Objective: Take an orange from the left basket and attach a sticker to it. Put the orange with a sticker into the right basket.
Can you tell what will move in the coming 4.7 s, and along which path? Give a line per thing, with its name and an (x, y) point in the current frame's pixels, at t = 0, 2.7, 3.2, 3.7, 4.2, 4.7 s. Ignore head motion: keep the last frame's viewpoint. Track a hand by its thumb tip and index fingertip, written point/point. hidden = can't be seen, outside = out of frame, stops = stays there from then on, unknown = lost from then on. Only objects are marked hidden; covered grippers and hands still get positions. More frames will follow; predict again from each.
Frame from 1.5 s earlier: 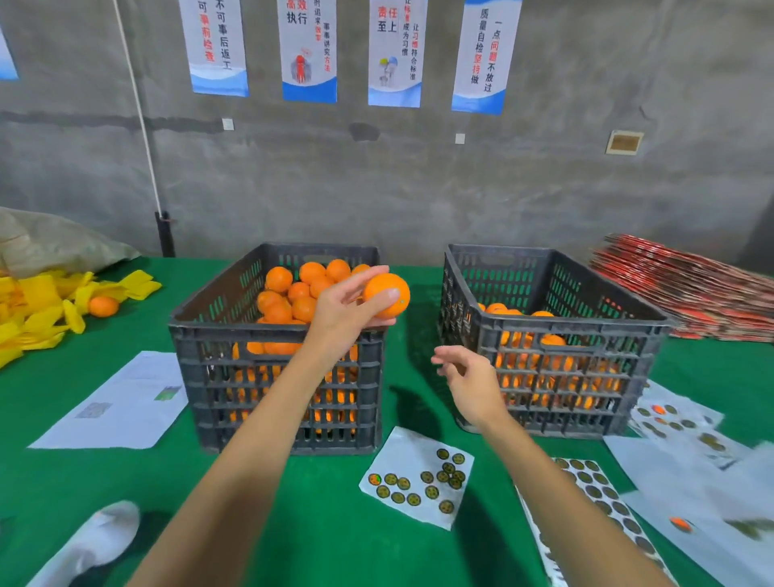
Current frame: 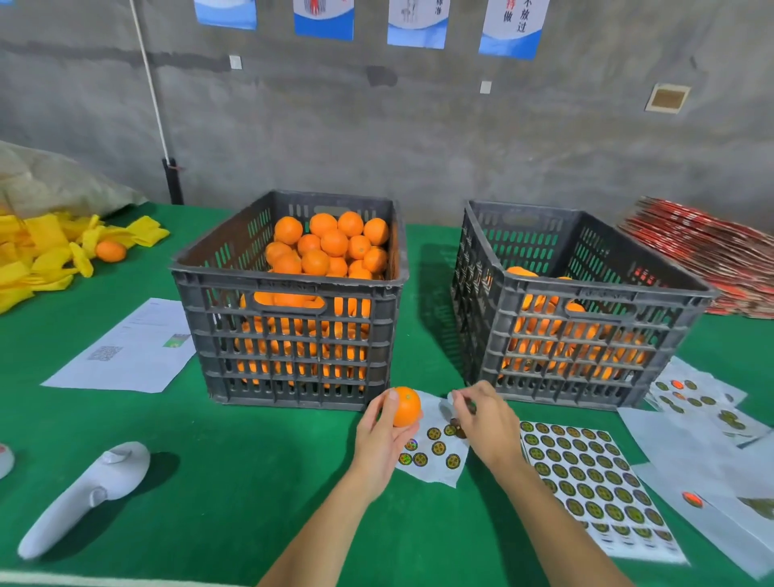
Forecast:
orange: hidden hidden (282, 258) (390, 252) (428, 379) (413, 409)
right hand: (457, 393)/(457, 403) (337, 253)/(342, 251) (352, 229)/(347, 239) (422, 263)/(416, 252) (473, 386)/(462, 381) (448, 438)/(453, 427)

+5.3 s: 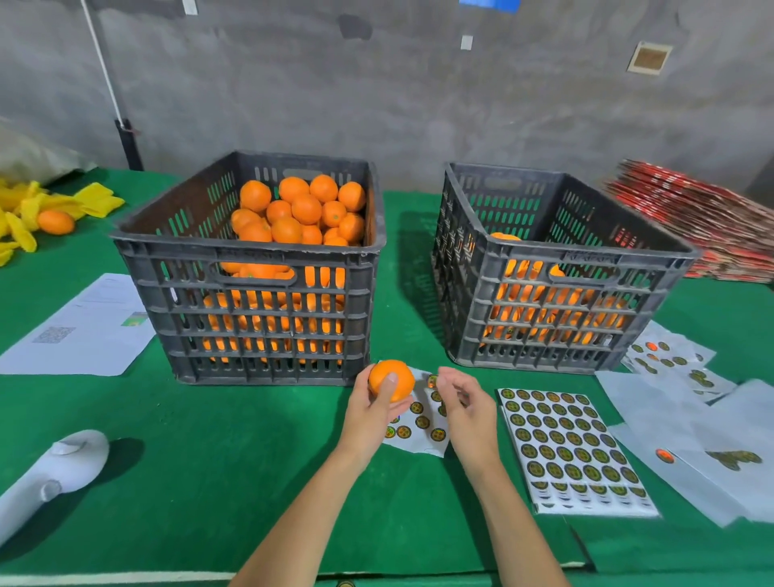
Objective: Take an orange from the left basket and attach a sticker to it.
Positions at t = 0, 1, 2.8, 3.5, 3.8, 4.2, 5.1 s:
orange: (391, 381) (467, 267) (571, 268) stops
orange: hidden hidden hidden (342, 199) (388, 202) (418, 347) (385, 382)
left hand: (399, 375)/(388, 364) (493, 241)/(479, 228) (326, 272)/(314, 265) (359, 208)/(340, 194) (406, 215)/(392, 182) (432, 364)/(419, 323) (402, 392)/(385, 368)
right hand: (441, 380)/(434, 379) (513, 247)/(511, 226) (341, 197)/(326, 179) (382, 209)/(365, 202) (415, 238)/(404, 235) (434, 367)/(433, 359) (438, 404)/(444, 404)

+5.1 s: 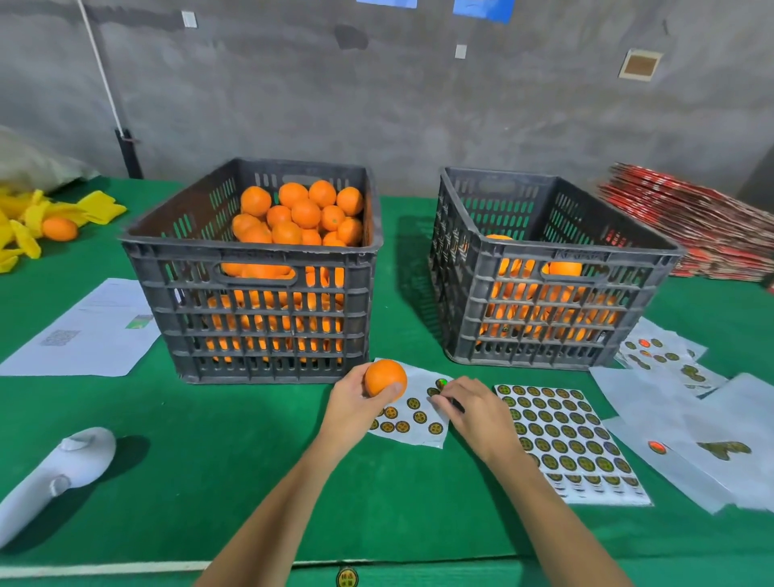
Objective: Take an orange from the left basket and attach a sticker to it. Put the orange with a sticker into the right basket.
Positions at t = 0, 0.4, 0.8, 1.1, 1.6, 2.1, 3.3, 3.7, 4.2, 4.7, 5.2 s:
orange: (385, 379) (385, 380) (386, 380) (386, 380) (399, 331) (437, 239) hidden hidden hidden hidden hidden
orange: hidden hidden hidden hidden hidden hidden hidden hidden hidden (283, 215) (371, 189)
round dark sticker: hidden (441, 403) (442, 405) (444, 400) (422, 327) hidden hidden hidden hidden hidden hidden
left hand: (401, 388)/(384, 365) (400, 388)/(383, 365) (402, 390)/(382, 366) (405, 390)/(385, 364) (414, 332)/(405, 317) (441, 213)/(445, 260) (279, 218)/(271, 229) (262, 263)/(253, 240) (276, 262)/(267, 242) (293, 233)/(294, 208) (380, 202)/(369, 165)
right hand: (436, 399)/(442, 399) (447, 409)/(445, 409) (445, 407)/(459, 425) (448, 398)/(451, 407) (427, 333)/(419, 324) (418, 271)/(453, 212) (438, 183)/(444, 158) (307, 189)/(307, 163) (299, 204)/(293, 182) (318, 166)/(308, 159) (396, 190)/(394, 182)

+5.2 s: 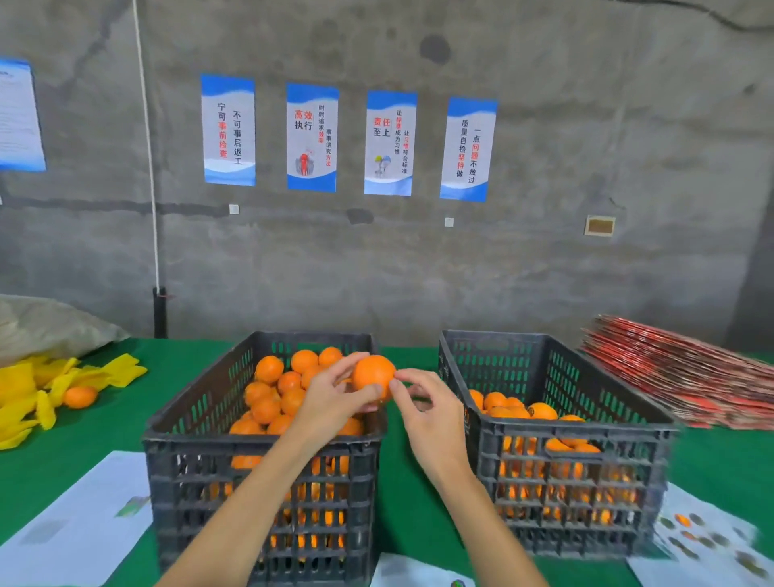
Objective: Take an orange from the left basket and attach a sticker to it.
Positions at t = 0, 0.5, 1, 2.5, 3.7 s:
orange: (374, 378) (442, 469) (414, 571) (427, 545) hidden
left hand: (382, 390)/(372, 356) (459, 494)/(429, 433) (434, 585)/(405, 545) (444, 548)/(425, 510) (296, 424)/(286, 401)
right hand: (396, 382)/(394, 376) (474, 482)/(469, 475) (445, 581)/(453, 571) (413, 583)/(431, 509) (344, 381)/(348, 341)

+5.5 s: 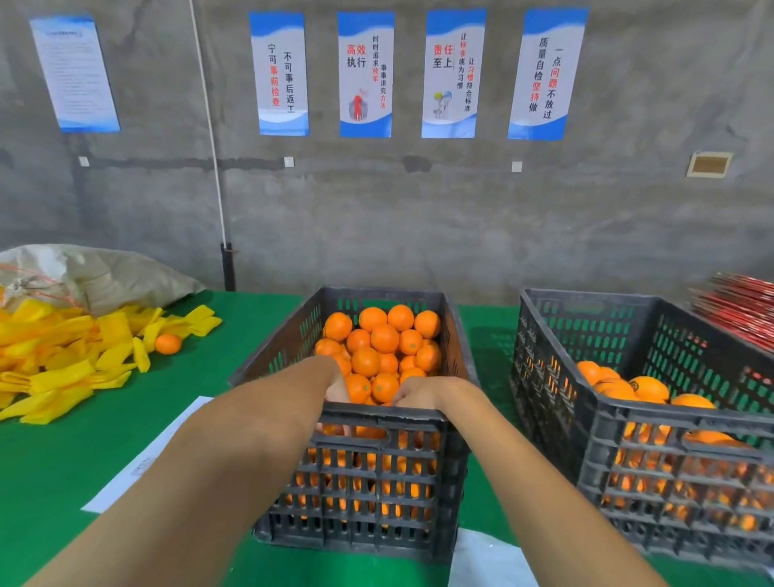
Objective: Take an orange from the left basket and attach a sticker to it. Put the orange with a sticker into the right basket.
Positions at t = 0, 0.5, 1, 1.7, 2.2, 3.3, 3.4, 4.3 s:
orange: hidden hidden (353, 400) (478, 403) (502, 536) (495, 568) (497, 560) (655, 337)

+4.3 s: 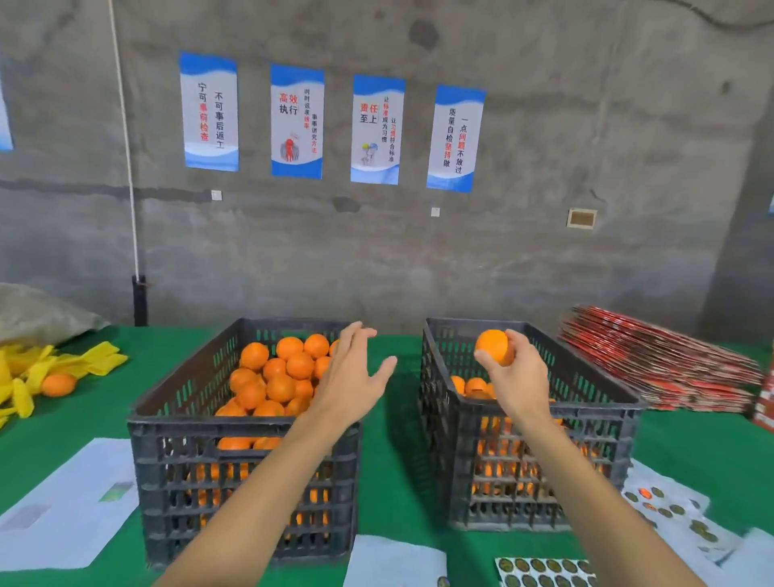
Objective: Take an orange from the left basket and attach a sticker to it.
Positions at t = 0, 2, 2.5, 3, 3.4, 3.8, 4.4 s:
orange: hidden hidden hidden hidden (361, 361) (428, 508) (408, 549)
round dark sticker: hidden (441, 582) (441, 582) (441, 582) (441, 582) (444, 585) (431, 517)
right hand: (477, 350)/(503, 332) (368, 366)/(361, 363) (357, 375)/(349, 373) (388, 404)/(379, 399) (417, 508)/(413, 521) (444, 584)/(462, 583) (431, 522)/(432, 527)

